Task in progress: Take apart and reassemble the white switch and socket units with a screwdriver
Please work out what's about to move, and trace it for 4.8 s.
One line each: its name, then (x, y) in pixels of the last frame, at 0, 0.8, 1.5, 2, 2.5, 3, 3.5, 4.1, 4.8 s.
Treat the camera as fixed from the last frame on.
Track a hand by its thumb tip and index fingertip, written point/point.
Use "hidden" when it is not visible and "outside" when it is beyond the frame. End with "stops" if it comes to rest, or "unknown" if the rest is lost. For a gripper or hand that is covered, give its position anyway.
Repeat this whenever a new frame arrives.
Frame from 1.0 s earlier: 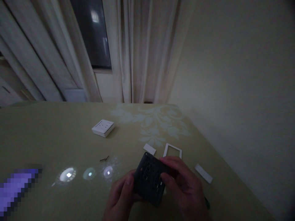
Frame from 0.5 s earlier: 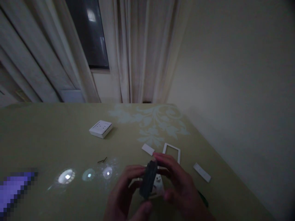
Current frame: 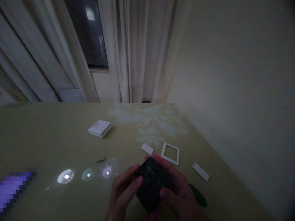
green-handled screwdriver: (194, 192) (194, 192) (194, 192) (194, 192) (194, 192) (194, 192) (194, 192) (194, 192) (192, 177)
small metal screw: (100, 161) (100, 161) (100, 161) (100, 161) (100, 161) (100, 161) (99, 161) (99, 162) (121, 169)
left hand: (149, 197)/(141, 179) (147, 213)/(134, 184) (136, 176)/(137, 171) (141, 200)/(143, 164) (142, 201)/(144, 167) (143, 206)/(142, 168) (99, 159)/(98, 158) (97, 161)/(98, 163) (119, 167)/(119, 167)
right hand: (164, 193)/(155, 158) (164, 177)/(154, 157) (158, 186)/(149, 166) (151, 175)/(149, 162) (152, 206)/(148, 170) (148, 207)/(148, 169) (147, 190)/(150, 163) (190, 175)/(189, 169) (193, 178)/(191, 173)

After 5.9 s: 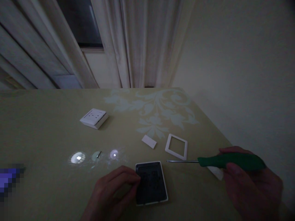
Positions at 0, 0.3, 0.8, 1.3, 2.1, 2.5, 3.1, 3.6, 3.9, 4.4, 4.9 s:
black switch module: (151, 183) (151, 183) (151, 184) (151, 185) (150, 183) (150, 181) (150, 181) (149, 180) (151, 186) (155, 192) (152, 191)
green-handled screwdriver: (214, 161) (215, 162) (211, 163) (211, 163) (209, 161) (207, 158) (183, 166) (178, 171) stops
left hand: (133, 182)/(140, 184) (134, 184)/(142, 186) (134, 189)/(143, 191) (132, 186)/(139, 171) (140, 198)/(148, 164) (141, 197)/(146, 164) (146, 197)/(148, 169) (132, 181)/(149, 172) (134, 189)/(147, 174) (143, 197)/(152, 184) (135, 186)/(144, 174)
right hand: (223, 159)/(226, 153) (225, 160)/(227, 153) (225, 162)/(223, 153) (226, 162)/(223, 154) (221, 158)/(218, 150) (218, 155)/(214, 148) (188, 170)/(187, 165) (172, 180)/(169, 168) (164, 193)/(156, 172) (169, 187)/(159, 180) (167, 202)/(160, 191)

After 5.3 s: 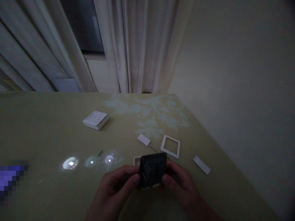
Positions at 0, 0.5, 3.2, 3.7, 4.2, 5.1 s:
black switch module: (152, 170) (151, 169) (150, 196) (152, 189) (146, 183) (145, 171)
left hand: (139, 175)/(143, 172) (142, 173)/(142, 172) (150, 189)/(153, 190) unknown
right hand: (162, 175)/(155, 173) (160, 174)/(154, 171) (158, 193)/(154, 182) (166, 199)/(163, 181) (146, 217)/(149, 161) (156, 188)/(139, 160)

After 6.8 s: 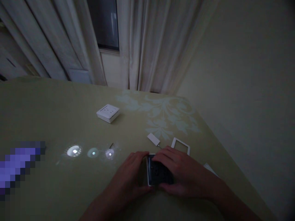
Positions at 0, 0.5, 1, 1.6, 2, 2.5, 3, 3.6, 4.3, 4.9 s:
left hand: (150, 184)/(151, 155) (149, 184)/(151, 156) (149, 184)/(150, 156) (150, 183)/(150, 155) (151, 184)/(151, 156) (149, 182)/(150, 155) (152, 180)/(150, 154) (152, 189)/(153, 160) (153, 189)/(155, 159) (150, 192)/(156, 158)
right hand: (160, 185)/(151, 165) (161, 188)/(154, 164) (163, 186)/(153, 165) (164, 188)/(153, 158) (161, 187)/(153, 161) (160, 184)/(151, 156) (158, 181)/(150, 157) (162, 193)/(150, 165) (163, 190)/(156, 168) (167, 192)/(158, 165)

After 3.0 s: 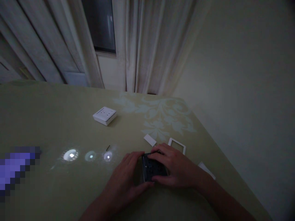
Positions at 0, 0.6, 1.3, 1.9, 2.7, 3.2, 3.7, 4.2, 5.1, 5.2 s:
black switch module: (154, 168) (154, 175) (156, 174) (157, 175) (158, 172) (156, 171) stops
white mounting box: (154, 170) (153, 176) (154, 176) (155, 177) (154, 173) (154, 172) stops
green-handled screwdriver: hidden hidden hidden hidden hidden hidden (176, 166) (201, 157) (162, 151) (163, 150)
left hand: (148, 181)/(146, 155) (148, 189)/(149, 161) (149, 190)/(151, 160) (146, 192)/(152, 159) (149, 189)/(147, 153) (150, 187)/(148, 153) (146, 183)/(146, 155) (146, 183)/(146, 153) (144, 183)/(148, 163) (144, 183)/(148, 163)
right hand: (154, 182)/(147, 158) (158, 193)/(146, 166) (158, 190)/(152, 169) (163, 192)/(154, 166) (166, 189)/(155, 164) (161, 187)/(151, 164) (182, 178)/(179, 165) (209, 154)/(207, 145) (160, 148)/(161, 139) (163, 147)/(163, 138)

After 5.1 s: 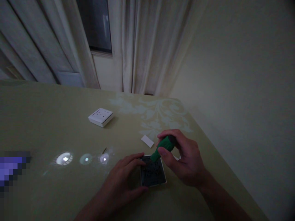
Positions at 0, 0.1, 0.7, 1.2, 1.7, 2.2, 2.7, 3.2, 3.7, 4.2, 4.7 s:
green-handled screwdriver: (159, 152) (161, 152) (161, 153) (157, 168) (155, 165) (155, 172) (152, 168) (156, 167) (156, 165) (152, 167) (159, 157)
left hand: (142, 185)/(146, 165) (142, 185)/(146, 165) (141, 185)/(146, 166) (145, 185)/(147, 165) (144, 184)/(146, 164) (144, 183)/(146, 166) (146, 183)/(148, 164) (146, 184)/(148, 163) (144, 183)/(147, 160) (144, 183)/(146, 165) (142, 173)/(145, 170)
right hand: (158, 149)/(159, 140) (161, 148)/(161, 139) (158, 151)/(159, 139) (167, 176)/(146, 152) (157, 170)/(148, 154) (154, 187)/(145, 161) (154, 178)/(144, 156) (152, 176)/(148, 154) (161, 177)/(142, 168) (158, 170)/(144, 153) (164, 161)/(155, 144)

